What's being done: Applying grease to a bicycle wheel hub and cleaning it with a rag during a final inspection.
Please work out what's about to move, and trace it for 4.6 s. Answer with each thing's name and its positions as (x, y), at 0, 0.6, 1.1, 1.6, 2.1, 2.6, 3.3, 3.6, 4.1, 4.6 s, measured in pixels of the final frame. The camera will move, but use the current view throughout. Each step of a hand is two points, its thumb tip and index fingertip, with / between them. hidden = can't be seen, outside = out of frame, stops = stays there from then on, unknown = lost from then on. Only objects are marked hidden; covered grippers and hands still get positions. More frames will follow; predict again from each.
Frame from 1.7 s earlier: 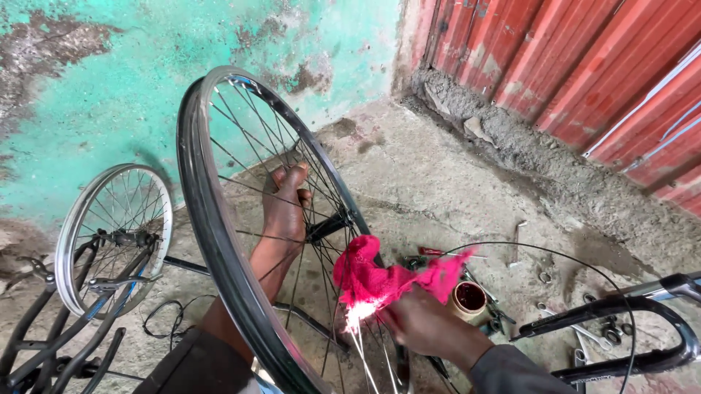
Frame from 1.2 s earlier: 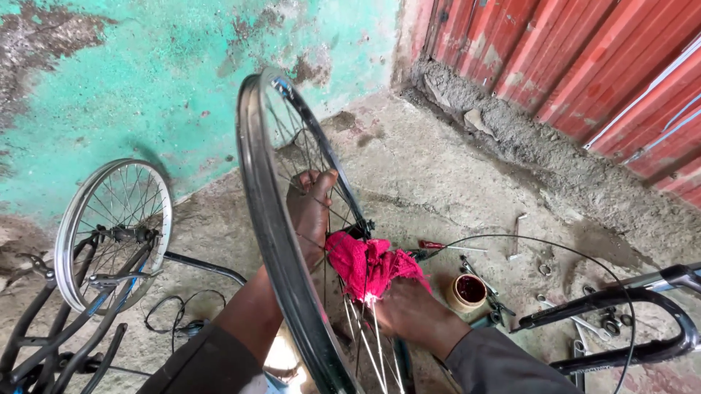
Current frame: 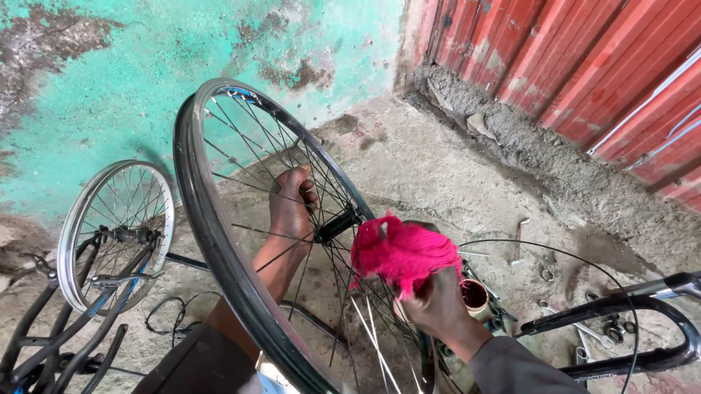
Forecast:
black bicycle wheel: (334, 227) (332, 225) (331, 226) (348, 237) (350, 238) (361, 241) (347, 241) (356, 240) (348, 241) (314, 224)
pink rag: (403, 253) (456, 236) (437, 254) (371, 262) (372, 260) (384, 260) (368, 264) (381, 260) (370, 265) (424, 259)
left hand: (304, 168)/(304, 174) (300, 170)/(303, 172) (299, 170)/(301, 172) (331, 187)/(321, 188) (327, 186)/(311, 194) (345, 191)/(332, 200) (320, 187)/(320, 187) (329, 188)/(328, 181) (322, 183)/(318, 188) (272, 163)/(276, 171)
right hand: (400, 283)/(395, 268) (445, 262)/(459, 258) (441, 261)/(434, 268) (368, 298)/(359, 283) (371, 285)/(376, 297) (374, 286)/(375, 286) (368, 296)/(371, 307) (376, 281)/(375, 279) (374, 294)/(368, 293) (444, 240)/(429, 247)

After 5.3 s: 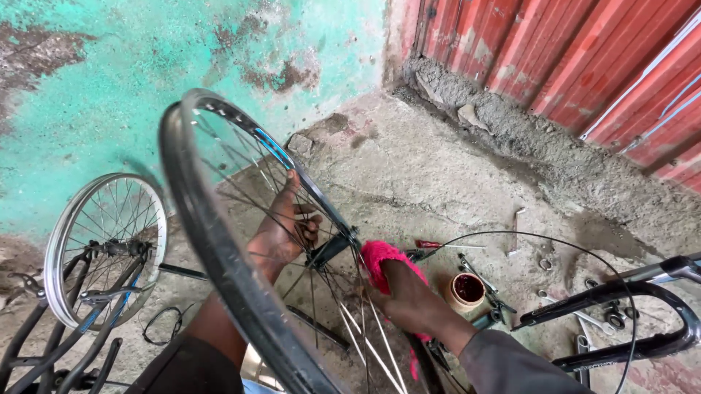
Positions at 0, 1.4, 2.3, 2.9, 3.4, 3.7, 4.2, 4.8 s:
black bicycle wheel: (331, 248) (327, 226) (330, 233) (349, 239) (329, 241) (340, 246) (322, 233) (341, 239)
pink rag: (387, 263) (385, 295) (349, 254) (359, 246) (362, 263) (351, 269) (361, 263) (370, 261)
left hand: (287, 172)/(305, 198) (296, 164)/(306, 174) (277, 167)/(316, 191) (303, 176)/(322, 185) (284, 179)/(302, 216) (291, 182)/(321, 202) (257, 175)/(312, 193) (279, 177)/(333, 196)
right hand: (364, 286)/(382, 278) (397, 243)/(410, 224) (360, 277)/(370, 280) (368, 257)/(363, 243) (355, 294)/(350, 254) (367, 275)/(374, 242) (358, 285)/(361, 288) (354, 285)/(348, 264)

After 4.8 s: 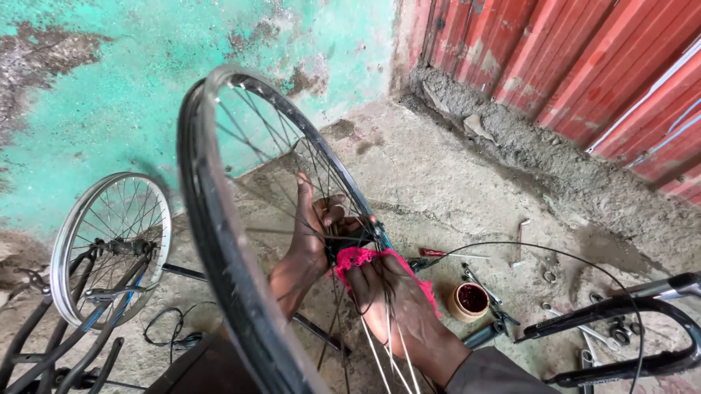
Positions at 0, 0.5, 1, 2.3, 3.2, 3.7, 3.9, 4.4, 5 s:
black bicycle wheel: (346, 241) (350, 243) (343, 232) (348, 237) (339, 236) (344, 235) (346, 234) (362, 234) (343, 241)
pink rag: (375, 263) (364, 268) (371, 258) (363, 257) (373, 260) (364, 260) (362, 259) (358, 253) (369, 262)
left hand: (288, 177)/(339, 198) (300, 179)/(335, 193) (292, 177)/(328, 197) (303, 182)/(337, 203) (283, 169)/(331, 188) (292, 167)/(330, 187) (286, 191)/(327, 190) (329, 186)/(342, 200) (291, 174)/(328, 196)
right hand: (359, 286)/(353, 265) (349, 299)/(333, 284) (358, 308)/(344, 273) (357, 286)/(352, 279) (350, 308)/(346, 275) (369, 280)/(368, 281) (356, 286)/(359, 287) (349, 301)/(352, 267) (344, 306)/(331, 271)

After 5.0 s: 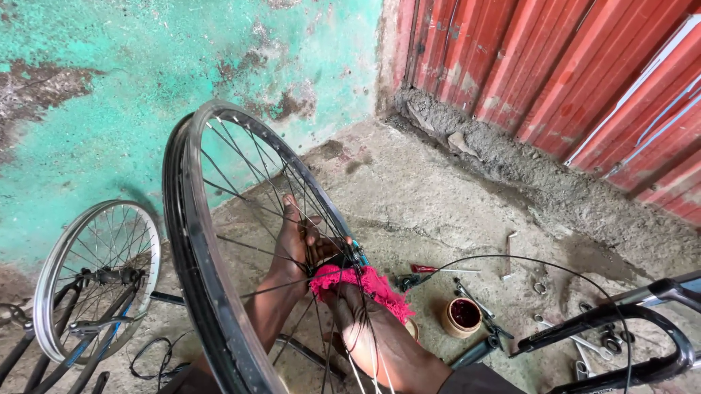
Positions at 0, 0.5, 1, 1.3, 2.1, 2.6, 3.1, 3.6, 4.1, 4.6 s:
black bicycle wheel: (333, 263) (341, 262) (287, 241) (301, 255) (314, 268) (328, 269) (330, 277) (331, 280) (337, 276) (336, 273)
pink rag: (359, 283) (357, 279) (377, 287) (392, 291) (385, 314) (405, 316) (417, 324) (420, 327) (410, 325) (407, 319)
left hand: (282, 199)/(318, 219) (285, 201)/(314, 228) (219, 193)/(269, 205) (242, 193)/(296, 209) (245, 193)/(327, 194) (256, 198)/(341, 190) (263, 195)/(349, 197) (265, 199)/(350, 199) (274, 200)/(353, 204) (274, 202)/(355, 193)
right hand: (335, 328)/(321, 294) (350, 301)/(347, 303) (391, 298)/(380, 289) (403, 263)/(386, 258) (391, 281)/(337, 292) (390, 270)/(330, 285) (382, 301)/(337, 289) (368, 307)/(341, 298) (370, 303)/(329, 281) (365, 296)/(335, 296)

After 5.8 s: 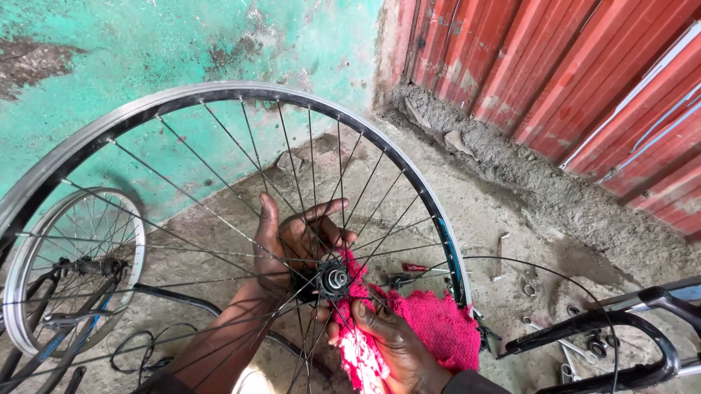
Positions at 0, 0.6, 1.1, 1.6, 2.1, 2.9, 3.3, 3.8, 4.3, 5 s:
black bicycle wheel: (323, 280) (328, 279) (332, 288) (331, 281) (318, 269) (336, 312) (344, 318) (342, 309) (320, 287) (316, 290)
pink rag: (400, 326) (397, 334) (381, 332) (396, 330) (397, 319) (348, 325) (363, 343) (353, 340) (383, 321) (378, 319)
left hand: (259, 193)/(342, 203) (264, 193)/(348, 204) (275, 200)/(356, 204) (263, 193)/(350, 206) (247, 191)/(327, 198) (359, 244)/(339, 264) (390, 275)/(347, 254) (388, 271)/(345, 249) (349, 242)/(303, 230) (342, 244)/(302, 238)
right hand: (359, 309)/(334, 302) (359, 310)/(330, 308) (355, 308)/(329, 296) (369, 314)/(335, 303) (362, 320)/(347, 299) (366, 320)/(355, 302) (376, 332)/(370, 330) (373, 335)/(360, 317) (387, 292)/(369, 288) (385, 297)/(388, 282)

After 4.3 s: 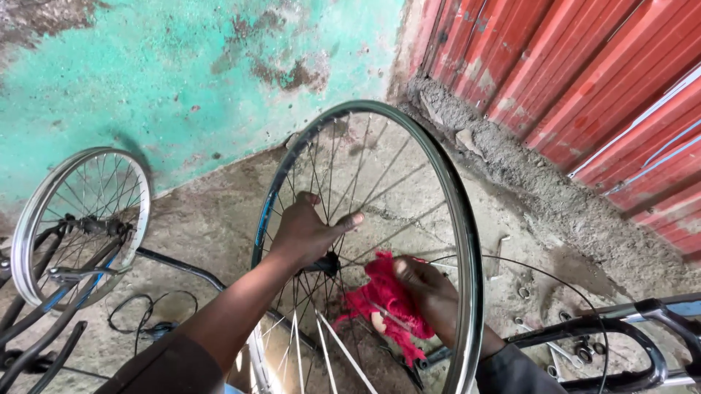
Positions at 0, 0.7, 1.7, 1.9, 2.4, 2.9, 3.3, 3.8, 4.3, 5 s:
black bicycle wheel: (324, 264) (319, 266) (339, 256) (343, 264) (389, 250) (385, 242) (375, 229) (378, 238) (378, 252) (356, 241)
pink rag: (386, 303) (380, 301) (345, 340) (348, 352) (457, 337) (419, 327) (402, 328) (375, 328) (377, 292) (404, 341)
left hand: (358, 221)/(310, 204) (350, 222)/(308, 213) (379, 243)/(337, 188) (380, 251)/(340, 180) (351, 257)/(355, 271) (379, 284)/(391, 261) (385, 262)/(387, 267) (365, 270)/(365, 283) (379, 282)/(380, 292) (339, 249)/(344, 268)
right hand: (393, 275)/(374, 269) (389, 279)/(393, 264) (353, 307)/(356, 305) (358, 298)/(355, 319) (392, 262)/(384, 288) (409, 271)/(399, 292) (430, 264)/(414, 295) (378, 310)/(382, 280) (372, 315)/(370, 289) (426, 271)/(415, 280)

